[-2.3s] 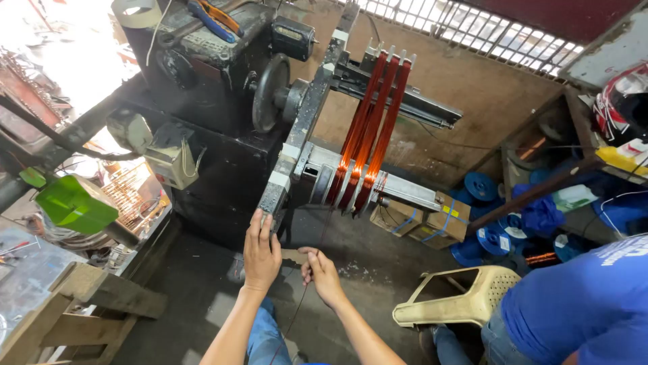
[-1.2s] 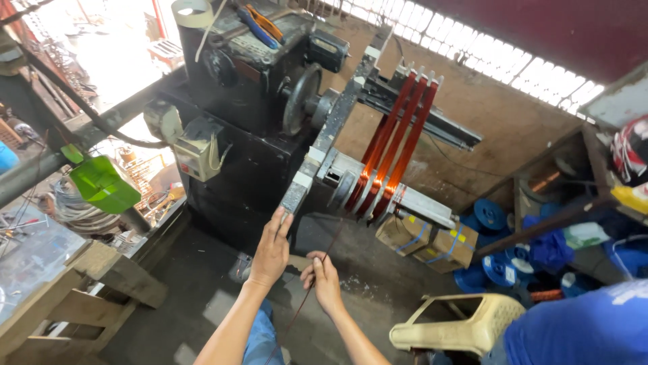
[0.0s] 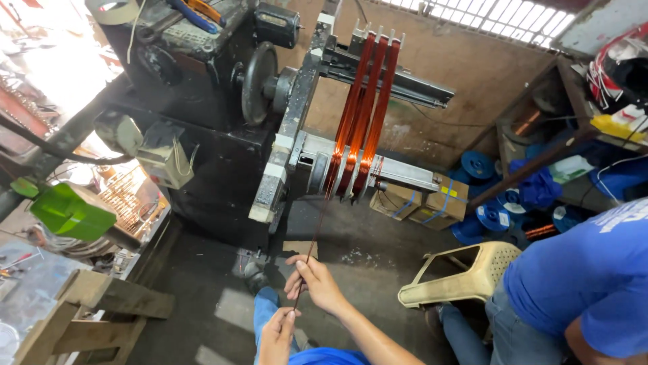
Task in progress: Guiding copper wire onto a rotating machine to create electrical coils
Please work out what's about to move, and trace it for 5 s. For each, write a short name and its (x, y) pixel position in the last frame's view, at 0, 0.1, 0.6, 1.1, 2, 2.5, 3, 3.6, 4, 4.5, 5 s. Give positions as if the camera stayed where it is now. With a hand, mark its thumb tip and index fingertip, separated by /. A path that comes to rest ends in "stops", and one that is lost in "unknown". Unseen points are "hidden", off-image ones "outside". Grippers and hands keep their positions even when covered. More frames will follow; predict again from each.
copper wire strand: (310, 251) (311, 250) (310, 251) (313, 244) (325, 189) (307, 233) (321, 200) (330, 181) (325, 195) (333, 171) (330, 187)
white wire guide tube: hidden hidden hidden hidden hidden hidden (294, 275) (320, 209) (314, 222) (325, 195) (318, 215)
left hand: (292, 312)/(301, 315) (291, 314)/(299, 316) (283, 319)/(286, 310) (286, 307)/(291, 301) (294, 293)/(300, 301) (283, 309)/(283, 312) (306, 304)/(287, 308) (307, 254)/(307, 245) (306, 267)/(307, 253) (313, 237)/(314, 233) (308, 257)/(313, 250)
right hand: (298, 262)/(288, 265) (297, 263)/(287, 265) (294, 265)/(283, 268) (300, 257)/(287, 259) (325, 173)/(310, 176) (283, 278)/(264, 264) (296, 216)/(291, 252) (297, 213)/(291, 210) (297, 242)/(287, 244) (307, 213)/(295, 216) (303, 231)/(289, 237)

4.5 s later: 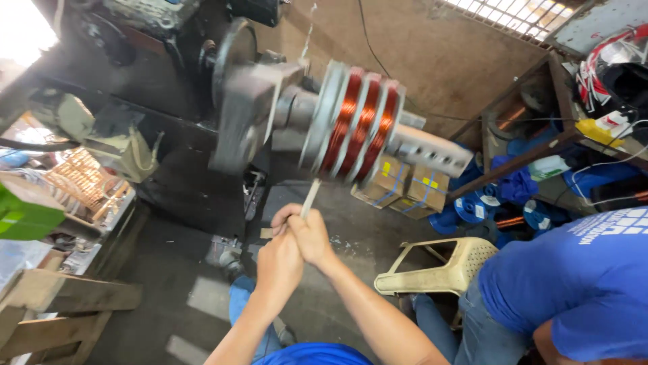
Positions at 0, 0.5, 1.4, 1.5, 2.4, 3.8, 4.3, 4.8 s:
copper wire strand: (319, 174) (314, 190) (319, 194) (320, 189) (331, 168) (299, 245) (308, 233) (318, 191)
white wire guide tube: (309, 201) (301, 221) (302, 228) (303, 225) (318, 196) (282, 291) (294, 268) (305, 218)
left hand: (295, 245)/(296, 240) (289, 266)/(293, 257) (292, 263)/(295, 246) (293, 260)/(297, 243) (304, 233)/(309, 218) (275, 326)/(278, 317) (277, 306)/(276, 307) (286, 279)/(286, 278)
right hand: (289, 222)/(275, 226) (284, 240)/(268, 247) (284, 242)/(270, 250) (286, 239)/(272, 247) (296, 215)/(285, 220) (270, 309)/(263, 314) (286, 266)/(277, 293) (291, 217)/(295, 254)

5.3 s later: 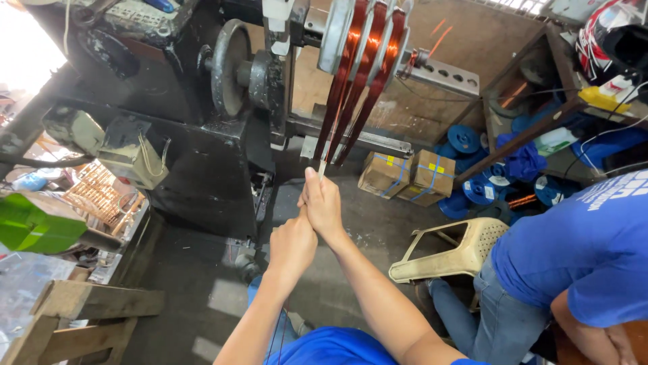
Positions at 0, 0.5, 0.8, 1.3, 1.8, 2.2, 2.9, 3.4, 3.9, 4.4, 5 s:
copper wire strand: (326, 154) (315, 199) (312, 202) (326, 168) (316, 197) (314, 201) (314, 206) (313, 204) (317, 183) (312, 200) (317, 194)
white wire guide tube: (321, 170) (309, 217) (307, 217) (319, 186) (309, 217) (309, 217) (303, 231) (306, 221) (310, 204) (306, 216) (309, 222)
left hand: (304, 228)/(306, 217) (297, 269)/(299, 261) (302, 264)/(299, 254) (304, 239)/(308, 226) (300, 267)/(302, 260) (304, 263)/(303, 257) (297, 276)/(299, 272) (299, 268)/(299, 260) (299, 255)/(305, 245) (297, 265)/(303, 255) (300, 269)/(303, 273)
right hand: (309, 169)/(308, 204) (300, 217)/(296, 245) (299, 218)/(294, 245) (306, 186)/(303, 219) (299, 216)/(297, 245) (299, 217)/(296, 245) (294, 232)/(291, 256) (295, 221)/(290, 248) (298, 204)/(293, 240) (296, 217)/(291, 249) (296, 224)/(295, 246)

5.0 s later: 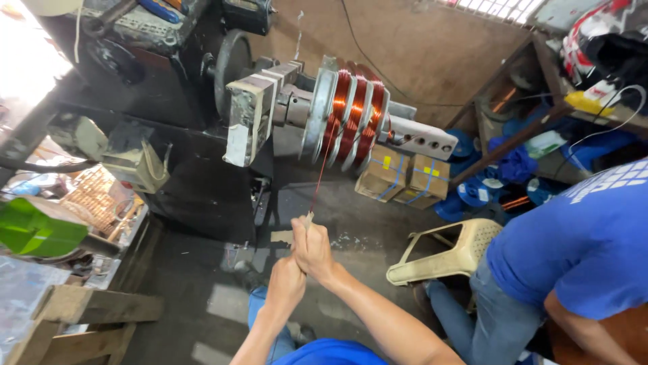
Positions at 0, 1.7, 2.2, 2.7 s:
copper wire strand: (316, 193) hidden (309, 209) (319, 207)
left hand: (299, 266)/(302, 271) (274, 231)/(278, 227) unknown

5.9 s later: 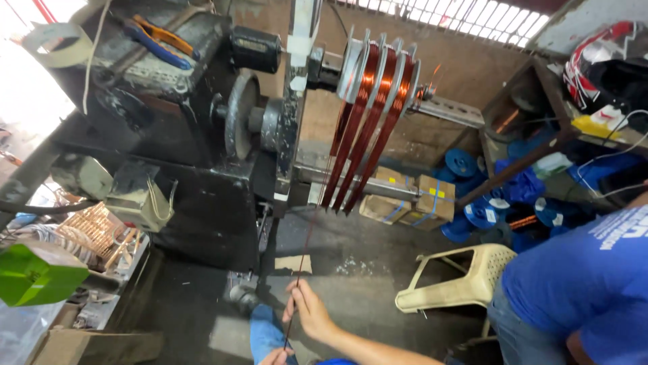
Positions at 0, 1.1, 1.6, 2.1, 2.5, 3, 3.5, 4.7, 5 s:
copper wire strand: (303, 259) (302, 244) (298, 238) (294, 255) (292, 261) (300, 253) (302, 239) (294, 269) (309, 230)
white wire guide tube: hidden hidden hidden hidden hidden hidden hidden (276, 343) (298, 282)
left hand: (288, 343)/(296, 342) (284, 318)/(291, 314) (283, 299)/(290, 306) (283, 318)/(288, 329) (279, 327)/(289, 325) (286, 317)/(292, 327) (285, 306)/(293, 315) (299, 327)/(299, 310) (315, 319)/(277, 280)
right hand: (295, 290)/(288, 293) (290, 275)/(282, 279) (291, 262)/(282, 263) (287, 285)/(279, 288) (284, 293)/(277, 293) (291, 282)/(284, 283) (292, 271)/(284, 273) (274, 337)/(269, 344) (282, 277)/(284, 275)

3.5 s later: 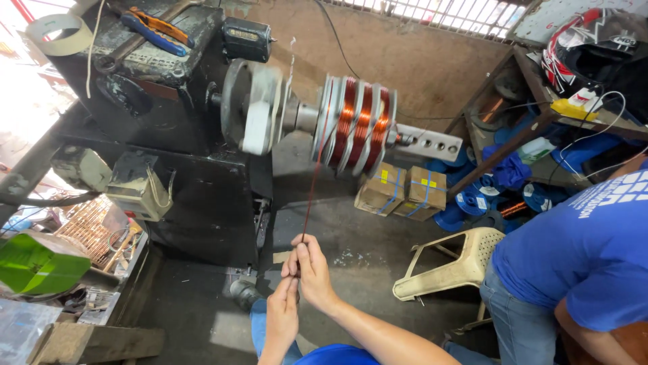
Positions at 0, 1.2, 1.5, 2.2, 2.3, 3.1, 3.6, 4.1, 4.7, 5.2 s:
copper wire strand: (307, 218) (302, 242) (314, 204) (310, 190) (307, 205) (311, 201) (309, 218) (315, 193) (306, 238) (306, 233)
white wire guide tube: hidden (289, 308) (306, 252) (306, 209) (303, 229) (306, 226) (304, 241) (309, 215) (297, 270) (298, 266)
left hand: (294, 282)/(301, 291) (310, 290)/(309, 278) (324, 283)/(287, 250) (307, 251)/(307, 250) (301, 271)/(302, 273) (299, 277)/(294, 263) (299, 284)/(296, 269) (302, 259)/(300, 240) (295, 300)/(293, 287) (295, 296)/(296, 286)
right hand: (300, 245)/(292, 247) (286, 304)/(282, 312) (292, 248)/(293, 247) (298, 220)/(284, 229) (298, 242)/(285, 250) (294, 238)/(284, 242) (294, 255)/(285, 259) (298, 228)/(285, 234) (293, 282)/(282, 286) (294, 277)/(285, 281)

